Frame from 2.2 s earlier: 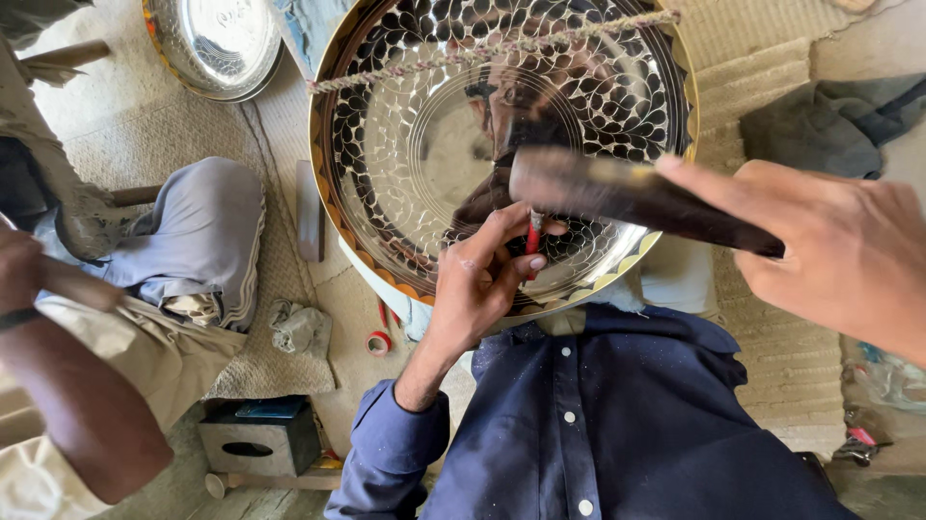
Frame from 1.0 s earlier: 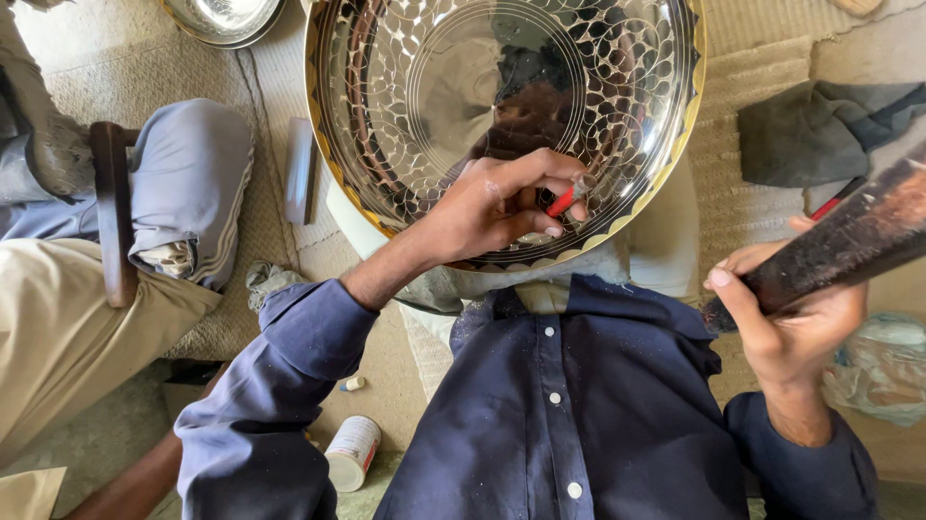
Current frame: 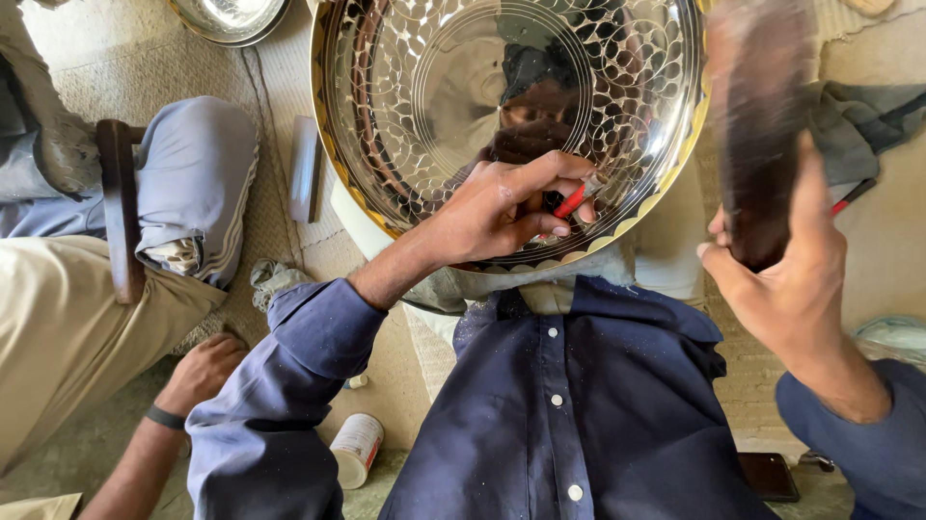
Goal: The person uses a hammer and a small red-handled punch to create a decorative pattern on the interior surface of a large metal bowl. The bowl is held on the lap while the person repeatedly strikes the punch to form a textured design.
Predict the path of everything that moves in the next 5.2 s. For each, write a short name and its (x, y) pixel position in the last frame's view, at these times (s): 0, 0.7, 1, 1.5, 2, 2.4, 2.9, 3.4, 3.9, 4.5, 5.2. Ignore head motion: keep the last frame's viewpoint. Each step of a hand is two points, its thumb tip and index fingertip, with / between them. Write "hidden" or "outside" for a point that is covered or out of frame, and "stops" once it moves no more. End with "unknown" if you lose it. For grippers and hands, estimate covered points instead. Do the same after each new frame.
dark wooden mallet stick: (760, 137) (659, 184) (666, 171) (736, 145) (716, 160) (853, 140) (738, 141) (733, 140) (762, 124) (663, 180) (806, 207)
small red-handled punch: (574, 199) (571, 205) (575, 203) (574, 207) (572, 193) (573, 197) (575, 201) (574, 197) (574, 202) (570, 203) (549, 164)
left hand: (563, 231)/(594, 171) (570, 231)/(589, 181) (569, 231)/(591, 182) (570, 232)/(597, 178) (563, 219)/(587, 166) (567, 220)/(590, 163) (569, 228)/(595, 172) (565, 220)/(593, 167) (564, 229)/(592, 176) (566, 227)/(590, 176) (554, 197)/(557, 135)
right hand: (712, 240)/(738, 152) (716, 222)/(727, 138) (718, 230)/(739, 130) (725, 225)/(773, 122) (729, 226)/(762, 140) (737, 228)/(796, 143) (724, 234)/(746, 129) (727, 224)/(766, 118) (718, 238)/(725, 138) (724, 240)/(732, 138) (689, 244)/(754, 213)

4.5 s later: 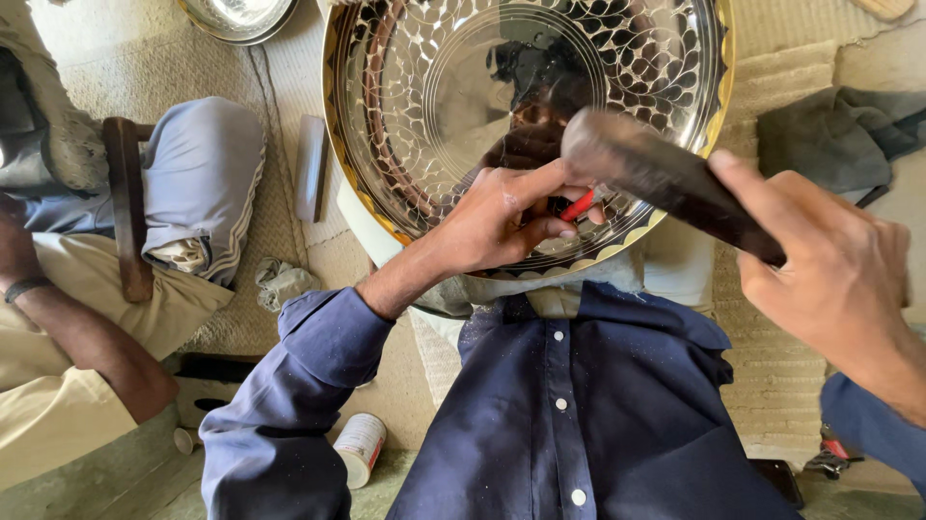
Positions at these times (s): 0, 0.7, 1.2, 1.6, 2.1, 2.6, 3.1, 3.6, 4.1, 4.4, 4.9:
dark wooden mallet stick: (673, 183) (814, 213) (848, 279) (725, 158) (867, 209) (667, 166) (677, 165) (734, 135) (750, 128) (676, 164) (728, 142)
small red-handled punch: (579, 205) (558, 165) (577, 198) (581, 199) (576, 193) stops
left hand: (573, 229)/(600, 178) (562, 198)/(567, 137) (570, 222)/(596, 171) (577, 225)/(600, 171) (568, 212)/(596, 162) (568, 215)/(598, 162) (565, 209)/(595, 158) (569, 210)/(595, 155) (558, 207)/(598, 162) (565, 208)/(589, 159) (555, 207)/(588, 161)
right hand: (732, 244)/(744, 142) (695, 248)/(762, 218) (782, 254)/(819, 243) (721, 238)/(754, 161) (781, 224)/(809, 219) (733, 218)/(764, 127) (737, 212)/(753, 113) (736, 217)/(783, 107) (741, 206)/(748, 118) (740, 216)/(751, 109) (738, 211)/(775, 107)

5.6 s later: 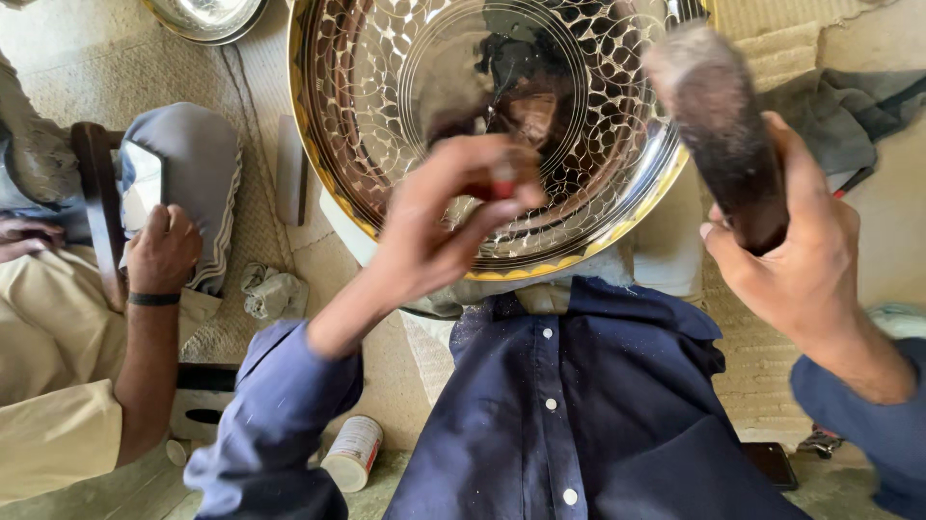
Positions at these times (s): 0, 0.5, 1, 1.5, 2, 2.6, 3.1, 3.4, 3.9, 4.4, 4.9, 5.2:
dark wooden mallet stick: (723, 142) (788, 157) (796, 161) (806, 154) (806, 149) (813, 151) (828, 233) (820, 188) (848, 214) (848, 204) (892, 270) (679, 176)
small red-handled punch: (502, 188) hidden hidden hidden hidden hidden (481, 157) (536, 154) (548, 169) (553, 180) (557, 188) (560, 194)
left hand: (465, 218)/(465, 178) (114, 171)/(160, 149) (107, 155)/(155, 133) (92, 158)/(142, 178) (120, 180)/(158, 172) (164, 179)/(170, 166) (468, 184)/(482, 149) (546, 190)/(543, 135) (552, 201)/(564, 141) (554, 217)/(569, 145) (554, 221)/(575, 160) (555, 222)/(576, 167)
right hand: (718, 218)/(765, 132) (713, 241)/(808, 158) (717, 244)/(814, 160) (720, 243)/(824, 154) (716, 241)/(819, 151) (719, 241)/(827, 160) (687, 244)/(790, 203) (699, 248)/(780, 201) (721, 257)/(821, 196) (717, 257)/(810, 203) (784, 256)/outside (721, 241)/(786, 157)

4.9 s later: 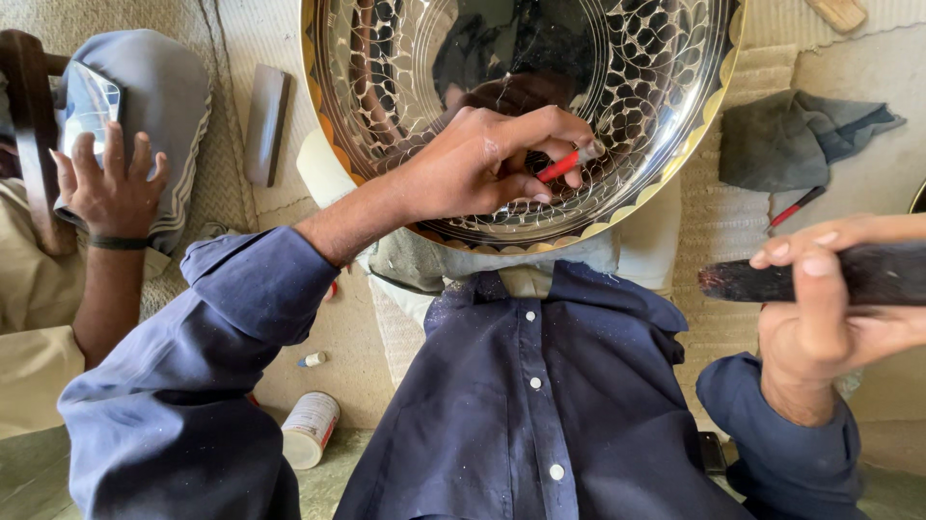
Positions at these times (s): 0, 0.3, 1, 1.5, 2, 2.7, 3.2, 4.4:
dark wooden mallet stick: (861, 276) (677, 169) (707, 153) (690, 162) (690, 174) (766, 163) (808, 147) (765, 182)
small red-handled punch: (561, 165) (564, 172) (568, 175) (569, 176) (569, 178) (570, 179) (572, 179) (570, 190)
left hand: (552, 200)/(586, 137) (552, 200)/(587, 144) (554, 204)/(592, 146) (555, 200)/(595, 150) (551, 205)/(590, 155) (557, 203)/(601, 155) (553, 203)/(603, 156) (550, 208)/(602, 167)
right hand: (765, 256)/outside (704, 238)/(783, 160) (701, 220)/(774, 134) (704, 220)/(766, 136) (696, 229)/(775, 139) (699, 231)/(769, 168) (706, 231)/(764, 148) (726, 240)/(752, 172)

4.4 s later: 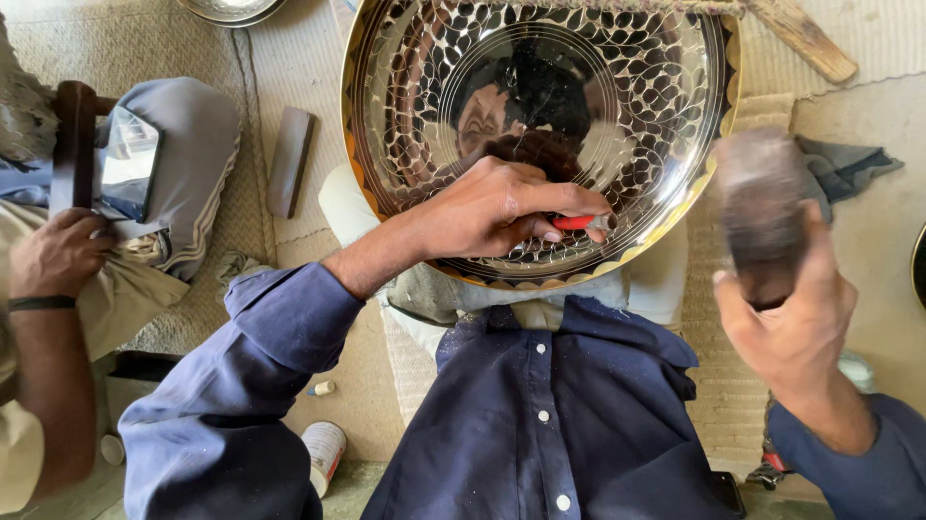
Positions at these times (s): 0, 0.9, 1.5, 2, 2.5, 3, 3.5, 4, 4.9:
dark wooden mallet stick: (762, 217) (829, 252) (687, 179) (765, 164) (708, 200) (704, 199) (767, 196) (702, 190) (701, 180)
small red-handled punch: (576, 222) (577, 188) (577, 187) (576, 190) (580, 192) (573, 174) (593, 175) (591, 188) (588, 186)
left hand: (557, 238)/(606, 202) (565, 211)/(602, 158) (570, 210)/(600, 162) (568, 215)/(603, 164) (565, 215)/(598, 170) (570, 195)/(593, 151) (578, 205)/(615, 155) (574, 205)/(622, 163) (570, 204)/(617, 159)
right hand: (728, 271)/(748, 208) (737, 275)/(841, 245) (716, 242)/(770, 162) (726, 245)/(757, 164) (742, 252)/(782, 181) (724, 258)/(779, 191) (729, 256)/(822, 210) (725, 248)/(811, 182) (722, 236)/(792, 159)

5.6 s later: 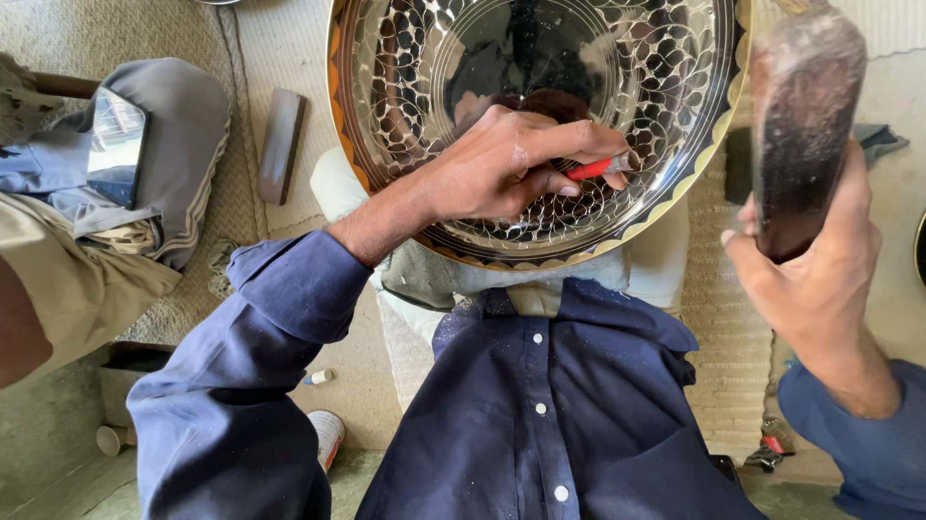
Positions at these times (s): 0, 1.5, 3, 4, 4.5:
dark wooden mallet stick: (803, 137) (874, 246) (752, 140) (755, 127) (677, 163)
right hand: (745, 230)/(773, 141) (753, 236)/(825, 207) (744, 226)/(798, 121) (752, 213)/(767, 120) (745, 204)/(773, 121)

